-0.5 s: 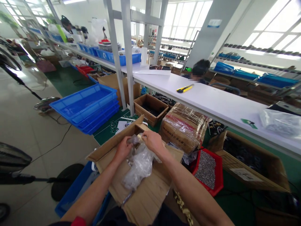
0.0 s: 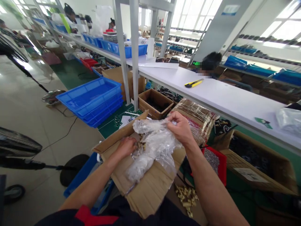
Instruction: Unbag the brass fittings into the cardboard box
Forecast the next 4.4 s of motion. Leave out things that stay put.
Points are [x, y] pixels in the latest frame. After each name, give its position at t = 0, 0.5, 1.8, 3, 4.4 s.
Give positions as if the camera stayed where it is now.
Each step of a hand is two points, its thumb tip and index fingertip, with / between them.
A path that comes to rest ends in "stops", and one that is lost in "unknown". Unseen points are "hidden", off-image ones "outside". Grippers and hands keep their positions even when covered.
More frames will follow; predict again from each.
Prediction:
crumpled clear plastic bag: [153, 146] [157, 144] [150, 158] [153, 157] [155, 135]
left hand: [136, 147]/[137, 144] [143, 149]/[140, 144] [137, 134]/[136, 137] [140, 123]/[138, 126] [155, 135]/[151, 127]
right hand: [167, 124]/[167, 122] [169, 130]/[173, 136] [164, 145]/[159, 144] [163, 143]/[158, 136] [158, 136]/[157, 129]

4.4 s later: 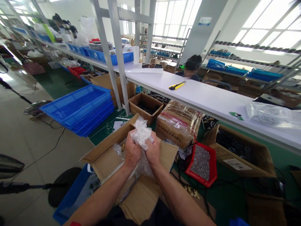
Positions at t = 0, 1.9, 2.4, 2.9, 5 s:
crumpled clear plastic bag: [142, 137] [141, 160] [141, 146] [139, 144] hidden
left hand: [142, 137]/[138, 130] [137, 154]/[136, 155] [146, 163]/[147, 158] [135, 147]/[134, 148] unknown
right hand: [144, 138]/[144, 131] [142, 162]/[143, 157] [150, 145]/[151, 143] [146, 142]/[141, 141] unknown

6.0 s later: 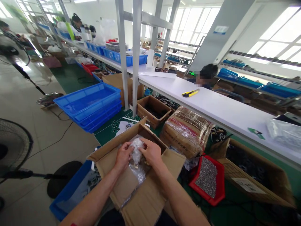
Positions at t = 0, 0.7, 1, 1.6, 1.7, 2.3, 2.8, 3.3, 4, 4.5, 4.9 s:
crumpled clear plastic bag: [137, 151] [140, 148] [141, 151] [139, 147] [142, 147] [141, 143] [215, 176] [196, 171] [187, 180] [191, 169] [194, 157]
left hand: [135, 147]/[134, 145] [140, 148]/[142, 146] [137, 144]/[137, 144] [138, 145]/[137, 145] [143, 147]/[142, 149] [132, 138]/[130, 136] [165, 156]/[162, 147] [157, 163]/[151, 157] [155, 167]/[148, 160] [149, 168]/[147, 163] [144, 166]/[143, 162]
right hand: [140, 149]/[140, 139] [143, 141]/[143, 143] [143, 147]/[141, 141] [140, 144]/[141, 142] [144, 143]/[143, 143] [170, 153]/[170, 144] [207, 180]/[214, 166] [188, 174]/[202, 176] [185, 181]/[191, 177] [161, 207]/[158, 185] unknown

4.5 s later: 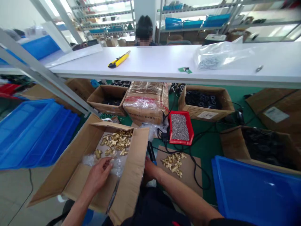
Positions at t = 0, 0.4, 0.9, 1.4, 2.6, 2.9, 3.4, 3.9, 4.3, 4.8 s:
crumpled clear plastic bag: [151, 137] [146, 126] [137, 111] [123, 121] [114, 131] stops
clear plastic bag of brass fittings: [109, 165] [109, 165] [109, 165] [109, 165] [106, 165] [104, 162] [96, 166] [103, 163] [101, 164] [98, 160]
left hand: [111, 164]/[111, 159] [105, 166]/[106, 161] [107, 164]/[108, 163] [105, 163]/[108, 159] [90, 159]/[92, 161] [79, 159]/[83, 160] [72, 160]/[86, 154] [92, 157]/[94, 150] [81, 151]/[87, 150] [76, 147]/[80, 146]

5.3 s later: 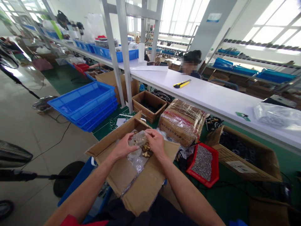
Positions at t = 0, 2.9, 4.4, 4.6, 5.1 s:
clear plastic bag of brass fittings: [139, 146] [138, 155] [137, 146] [138, 148] [148, 143]
left hand: [138, 148]/[135, 135] [126, 123]/[126, 123] [131, 135]/[132, 132] [131, 138]/[131, 136] [135, 148]/[135, 145]
right hand: [146, 133]/[145, 132] [139, 144]/[136, 142] [140, 140]/[142, 136] [143, 139]/[144, 142] [150, 126]/[151, 127]

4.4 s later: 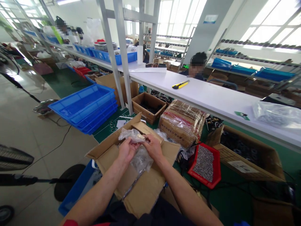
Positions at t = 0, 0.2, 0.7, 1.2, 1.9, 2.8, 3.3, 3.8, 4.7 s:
clear plastic bag of brass fittings: [138, 148] [138, 150] [148, 145] [150, 147] [149, 172] [149, 148] [153, 143] [151, 147] [144, 167]
left hand: [131, 137]/[132, 134] [131, 140]/[131, 138] [135, 149]/[136, 147] [141, 162]/[140, 165] [124, 135]/[121, 140] [131, 147]/[131, 145] [140, 161]/[142, 162] [143, 162]/[141, 158] [128, 140]/[129, 139]
right hand: [141, 142]/[142, 138] [143, 141]/[145, 144] [150, 128]/[150, 129] [163, 133]/[157, 133] unknown

